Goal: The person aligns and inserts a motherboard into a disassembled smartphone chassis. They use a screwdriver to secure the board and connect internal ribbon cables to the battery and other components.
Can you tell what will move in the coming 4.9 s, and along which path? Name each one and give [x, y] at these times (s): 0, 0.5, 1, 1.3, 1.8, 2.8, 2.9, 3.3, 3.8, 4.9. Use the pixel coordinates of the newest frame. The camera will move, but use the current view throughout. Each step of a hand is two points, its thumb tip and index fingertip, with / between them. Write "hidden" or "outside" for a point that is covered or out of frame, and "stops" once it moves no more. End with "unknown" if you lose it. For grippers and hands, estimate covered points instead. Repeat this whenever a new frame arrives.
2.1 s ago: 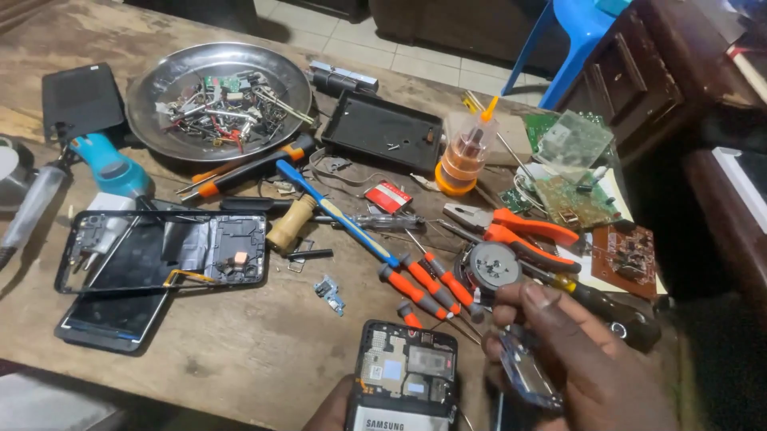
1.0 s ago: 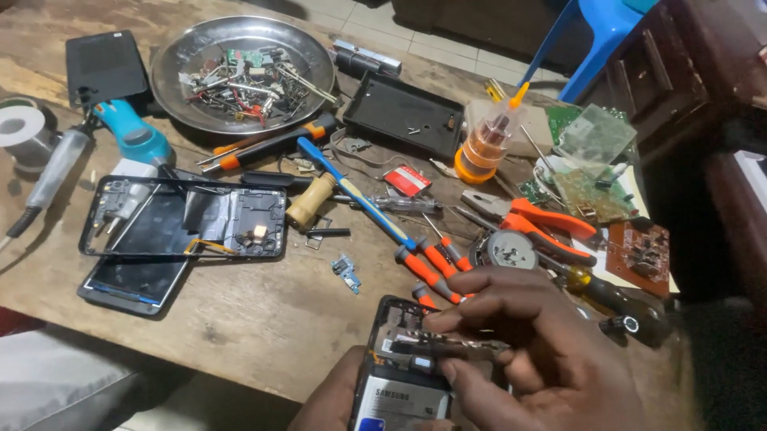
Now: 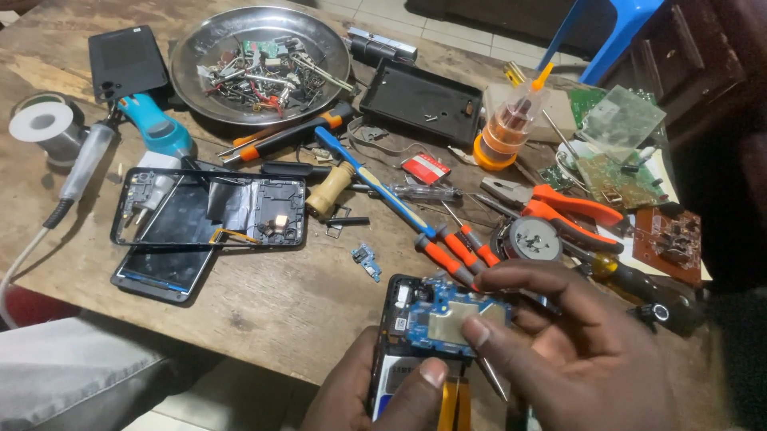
blue phone motherboard: [457, 323] [535, 287] [517, 307] [514, 305] [542, 294] [547, 287] [548, 289] [529, 292] [510, 302] [508, 362]
right hand: [431, 352]/[453, 293] [489, 343]/[512, 279] [468, 365]/[490, 297] [464, 372]/[486, 303] [482, 366]/[502, 298] [487, 349]/[504, 287] [484, 349]/[501, 288] [472, 341]/[489, 278] [459, 337]/[476, 266] [501, 364]/[511, 298]

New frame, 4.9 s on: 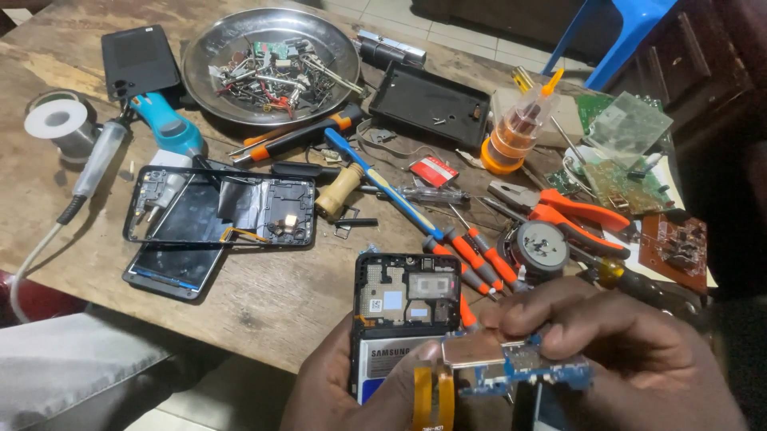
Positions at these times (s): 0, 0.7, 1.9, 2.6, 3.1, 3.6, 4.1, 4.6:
open Samsung phone chassis with battery: hidden hidden [408, 337] [430, 358] [430, 358] [427, 358] [419, 355] [415, 356]
blue phone motherboard: [513, 363] [498, 370] [526, 274] hidden hidden hidden hidden [425, 311]
right hand: [507, 365]/[517, 299] [509, 371]/[517, 305] [451, 342]/[464, 265] unknown

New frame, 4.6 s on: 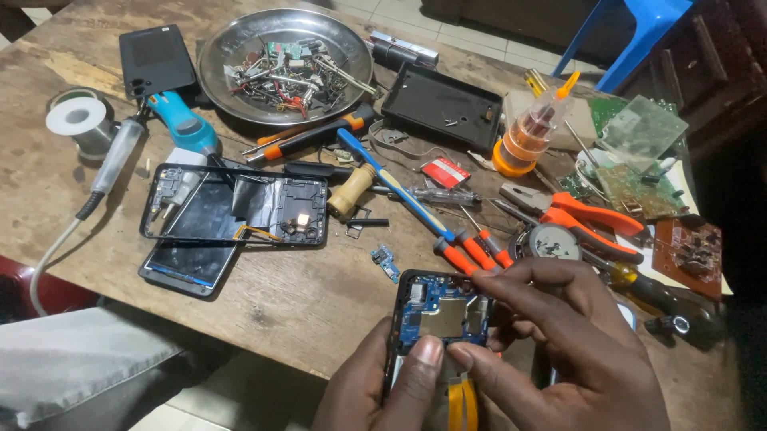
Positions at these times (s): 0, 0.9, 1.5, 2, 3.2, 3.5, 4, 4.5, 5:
open Samsung phone chassis with battery: [435, 359] [447, 371] [449, 374] [449, 377] [442, 375] stops
blue phone motherboard: [445, 314] [454, 323] [457, 328] [456, 328] [449, 328] stops
left hand: [487, 359]/[473, 284] [503, 336]/[495, 271] [513, 322]/[509, 260] [516, 330]/[515, 268] [535, 295]/[541, 242] [533, 292]/[542, 242] [506, 291]/[531, 244] [501, 288]/[531, 247] [499, 285]/[536, 248]

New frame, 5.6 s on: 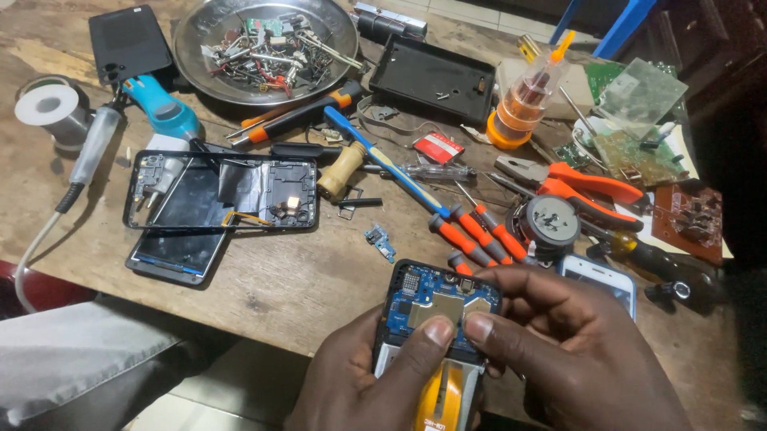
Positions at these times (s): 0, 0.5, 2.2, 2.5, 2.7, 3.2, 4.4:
open Samsung phone chassis with battery: [434, 356] [431, 356] [434, 354] [430, 358] [433, 362] [434, 350] [411, 353]
blue phone motherboard: [441, 308] [438, 308] [435, 305] [431, 315] [432, 321] [439, 303] [421, 303]
left hand: [496, 244]/[543, 210] [485, 245]/[540, 213] [460, 277]/[533, 252] [434, 326]/[506, 297] [444, 327]/[525, 292] [505, 273]/[577, 252] [468, 288]/[488, 297]

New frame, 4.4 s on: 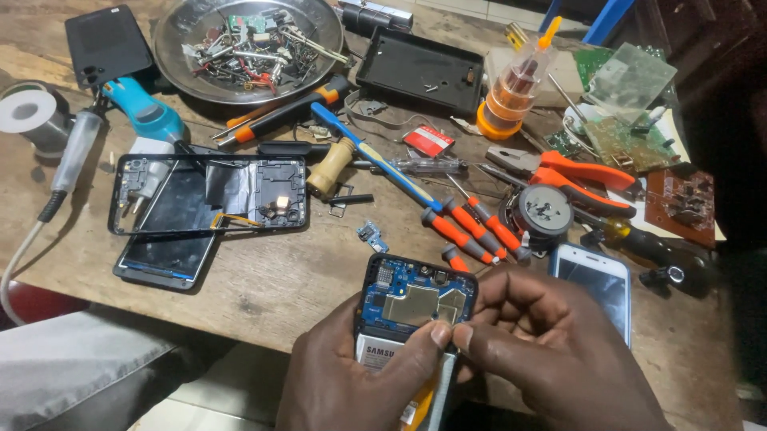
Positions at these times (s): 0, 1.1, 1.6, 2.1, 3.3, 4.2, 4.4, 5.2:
open Samsung phone chassis with battery: [407, 351] [459, 352] [458, 357] [450, 366] [454, 370] [446, 378] [449, 378] [419, 363]
blue phone motherboard: [416, 300] [471, 306] [471, 313] [463, 323] [466, 331] [452, 345] [453, 343] [426, 319]
left hand: [461, 284]/[483, 291] [420, 320]/[433, 355] [420, 318]/[418, 365] [428, 311]/[408, 366] [434, 315]/[402, 374] [415, 308]/[422, 344] [416, 305]/[427, 334] [433, 269]/[445, 285]
right hand: [438, 340]/[442, 269] [449, 330]/[452, 266] [433, 309]/[432, 265] [452, 306]/[442, 284] [457, 301]/[441, 295] [441, 309]/[429, 300] [442, 308]/[430, 299] [451, 292]/[437, 279]

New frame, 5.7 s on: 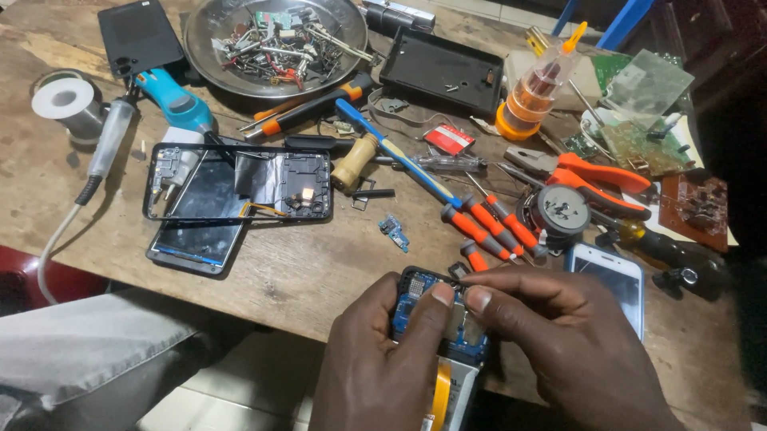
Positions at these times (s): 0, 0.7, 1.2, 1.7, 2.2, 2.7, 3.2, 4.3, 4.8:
open Samsung phone chassis with battery: [434, 353] [429, 346] [422, 344] [425, 343] [427, 343] [424, 348] [417, 347] [436, 345] [432, 342]
blue phone motherboard: [442, 312] [436, 305] [428, 304] [431, 301] [431, 299] [429, 304] [422, 304] [440, 299] [435, 296]
left hand: [467, 261]/[475, 275] [473, 250]/[479, 260] [474, 243]/[476, 252] [486, 226]/[486, 234] [482, 210]/[481, 215] [484, 198]/[482, 202] [479, 192]/[477, 194] [496, 122]/[481, 133] [481, 120]/[467, 129]
right hand: [458, 285]/[447, 269] [473, 296]/[460, 276] [459, 292]/[448, 270] [469, 298]/[457, 274] [472, 308]/[462, 281] [454, 307]/[444, 276] [447, 311]/[440, 279] [473, 320]/[463, 286] [464, 322]/[456, 285]

